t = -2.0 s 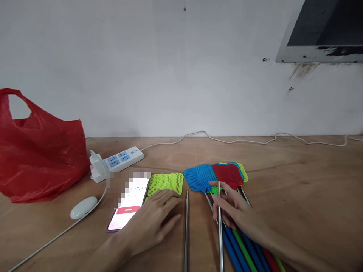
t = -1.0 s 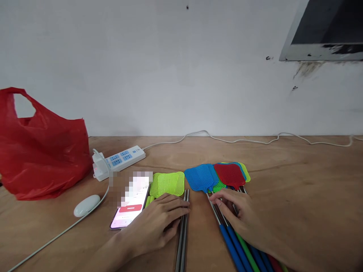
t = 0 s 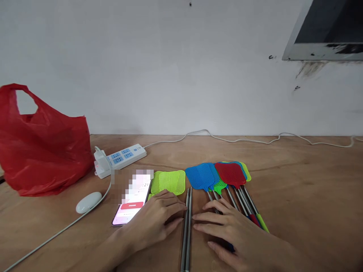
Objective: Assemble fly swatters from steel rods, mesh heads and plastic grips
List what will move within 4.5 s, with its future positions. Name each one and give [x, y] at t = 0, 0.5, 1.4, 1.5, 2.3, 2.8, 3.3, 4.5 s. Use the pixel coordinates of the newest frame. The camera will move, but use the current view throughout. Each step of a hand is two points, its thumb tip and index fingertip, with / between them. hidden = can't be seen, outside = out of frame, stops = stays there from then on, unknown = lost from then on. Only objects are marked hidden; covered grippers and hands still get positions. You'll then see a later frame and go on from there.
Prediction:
steel rod: [189, 229] [192, 230] [203, 231] [206, 231] [210, 232] [214, 234] [242, 189] [188, 230]
left hand: [184, 218]/[192, 217] [184, 226]/[201, 215] [177, 212]/[191, 213] [178, 210]/[191, 213] [180, 211]/[190, 212] [179, 212]/[189, 213] [179, 214]/[190, 213] [179, 219]/[197, 217]
right hand: [211, 245]/[192, 233] [212, 221]/[198, 218] [213, 246]/[204, 250] [214, 245]/[205, 249] [213, 248]/[210, 243] [218, 241]/[213, 245] [231, 192]/[227, 191] [219, 201]/[220, 206]

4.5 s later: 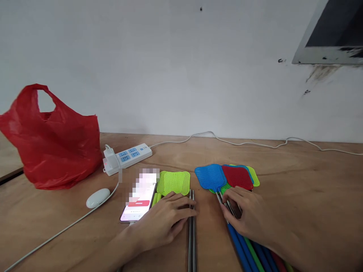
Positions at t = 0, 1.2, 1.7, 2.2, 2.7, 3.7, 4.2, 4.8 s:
steel rod: [220, 200] [228, 200] [235, 192] [228, 190] [221, 194] [209, 210] [213, 211] [213, 211]
blue mesh swatter head: [209, 177] [204, 169] [255, 166] [259, 173] [267, 184] [254, 191] [263, 192] [261, 188]
blue plastic grip: [237, 246] [263, 240] [227, 220] [213, 207] [196, 203] [188, 221] [191, 223] [190, 224]
left hand: [185, 219]/[202, 218] [186, 216]/[200, 217] [188, 216]/[198, 217] [187, 208]/[192, 216] [177, 184]/[194, 207] [200, 220]/[200, 219] [201, 224]/[200, 220] [207, 221]/[202, 229]
right hand: [224, 203]/[226, 208] [226, 201]/[234, 208] [241, 176]/[230, 181] [239, 183]/[234, 182] [237, 188]/[230, 188] [224, 200]/[221, 200] [229, 201]/[227, 201] [226, 201]/[222, 201]

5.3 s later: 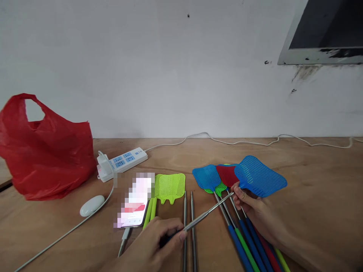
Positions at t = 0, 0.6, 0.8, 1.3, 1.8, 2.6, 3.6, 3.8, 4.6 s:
steel rod: [207, 212] [208, 218] [208, 222] [206, 222] [192, 219] [197, 229] [197, 219] [198, 222] [198, 229]
blue mesh swatter head: [259, 177] [249, 190] [253, 195] [256, 196] [230, 188] [241, 195] [254, 192] [262, 195] [265, 200]
blue plastic grip: [169, 238] [181, 234] [182, 237] [176, 238] [164, 235] [170, 239] [165, 231] [162, 233] [163, 241]
left hand: [188, 231]/[173, 249] [203, 229]/[194, 247] [201, 230]/[187, 250] [194, 233]/[181, 251] [179, 232]/[175, 243] [183, 238]/[178, 248] [182, 230]/[170, 242] [177, 233]/[165, 244] [179, 236]/[167, 248]
right hand: [236, 187]/[235, 189] [217, 206]/[212, 207] [218, 205]/[217, 207] [219, 205]/[218, 207] [232, 230]/[222, 220] [211, 225]/[215, 224] [219, 213]/[228, 221] [225, 211]/[234, 219] [220, 217]/[230, 228]

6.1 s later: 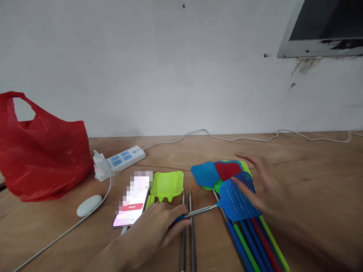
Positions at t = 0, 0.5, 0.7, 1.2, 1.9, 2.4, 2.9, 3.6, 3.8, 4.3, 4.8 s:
steel rod: [199, 212] [202, 223] [216, 197] [199, 200] [212, 231] [252, 232] [235, 236] [248, 241] [251, 240] stops
blue mesh swatter head: [240, 196] [253, 194] [268, 174] [255, 182] [225, 168] [193, 187] [174, 196] [183, 209] [184, 209] [183, 211] [189, 206]
blue plastic grip: [176, 220] [186, 228] [177, 224] [160, 216] [156, 217] [155, 221] stops
left hand: [191, 220]/[182, 229] [193, 228]/[186, 240] [176, 217]/[168, 238] [164, 192]/[162, 190] [162, 202]/[166, 198] [168, 195]/[169, 190] [156, 195]/[172, 184] [166, 203]/[178, 200] [167, 204]/[178, 198] [179, 196]/[179, 184] [173, 199]/[175, 202]
right hand: [234, 179]/[233, 163] [219, 211]/[211, 215] [243, 190]/[229, 194] [223, 194]/[216, 194] [225, 206]/[211, 209] [221, 211]/[217, 213] [225, 226]/[204, 221] [212, 217]/[221, 245] [212, 220]/[231, 241] [210, 224]/[237, 237] [213, 220]/[234, 240]

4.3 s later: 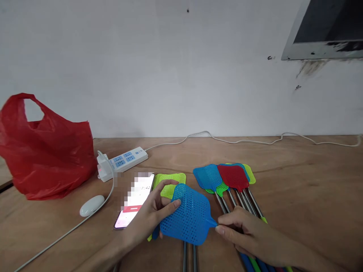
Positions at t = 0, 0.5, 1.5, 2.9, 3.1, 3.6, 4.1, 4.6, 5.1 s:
steel rod: [185, 251] [185, 251] [185, 251] [185, 251] [185, 251] [185, 251] [185, 251] [188, 231] [189, 232]
steel rod: [195, 252] [195, 252] [195, 252] [195, 252] [195, 252] [195, 252] [195, 252] [191, 231] [193, 233]
steel rod: [252, 247] [255, 245] [249, 231] [251, 225] [252, 224] [237, 225] [205, 229] [195, 228] [197, 231]
blue mesh swatter head: [185, 214] [191, 209] [189, 199] [176, 184] stops
left hand: [181, 198]/[181, 186] [175, 201]/[177, 205] [175, 190]/[174, 179] [172, 197]/[174, 189] [178, 209]/[184, 194] [177, 212]/[182, 210] [180, 226]/[183, 231] [181, 231]/[201, 225] [181, 234]/[208, 236]
right hand: [212, 229]/[240, 243] [216, 225]/[238, 246] [218, 209]/[204, 207] [223, 193]/[217, 201] [228, 187]/[225, 207] [226, 183]/[220, 196] [218, 200]/[211, 186] [220, 201]/[213, 203] [220, 200]/[216, 203]

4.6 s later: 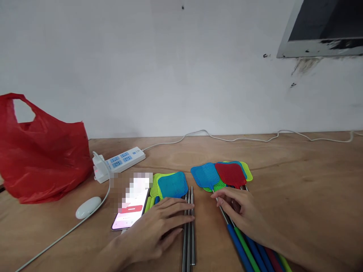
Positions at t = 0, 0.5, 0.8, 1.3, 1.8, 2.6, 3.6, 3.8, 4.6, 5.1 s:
steel rod: [185, 230] [187, 231] [189, 232] [193, 232] stops
steel rod: [189, 230] [191, 231] [193, 232] [197, 231] stops
steel rod: [193, 227] [195, 230] [197, 230] [207, 231] [206, 231] [204, 230] [202, 229] [203, 228] [217, 229] [219, 234]
left hand: [179, 230]/[199, 223] [179, 233]/[206, 234] [186, 234]/[196, 231] [189, 235]/[194, 226] [189, 235]/[193, 230] [197, 256]/[193, 228] [188, 235]/[190, 227] [186, 231]/[190, 227] stops
right hand: [218, 199]/[211, 201] [218, 198]/[214, 201] [218, 204]/[212, 205] [219, 250]/[204, 236] [217, 269]/[209, 244] outside/[210, 251] [219, 240]/[202, 232] [219, 237]/[204, 236] [225, 239]/[218, 245] [230, 251]/[223, 259]

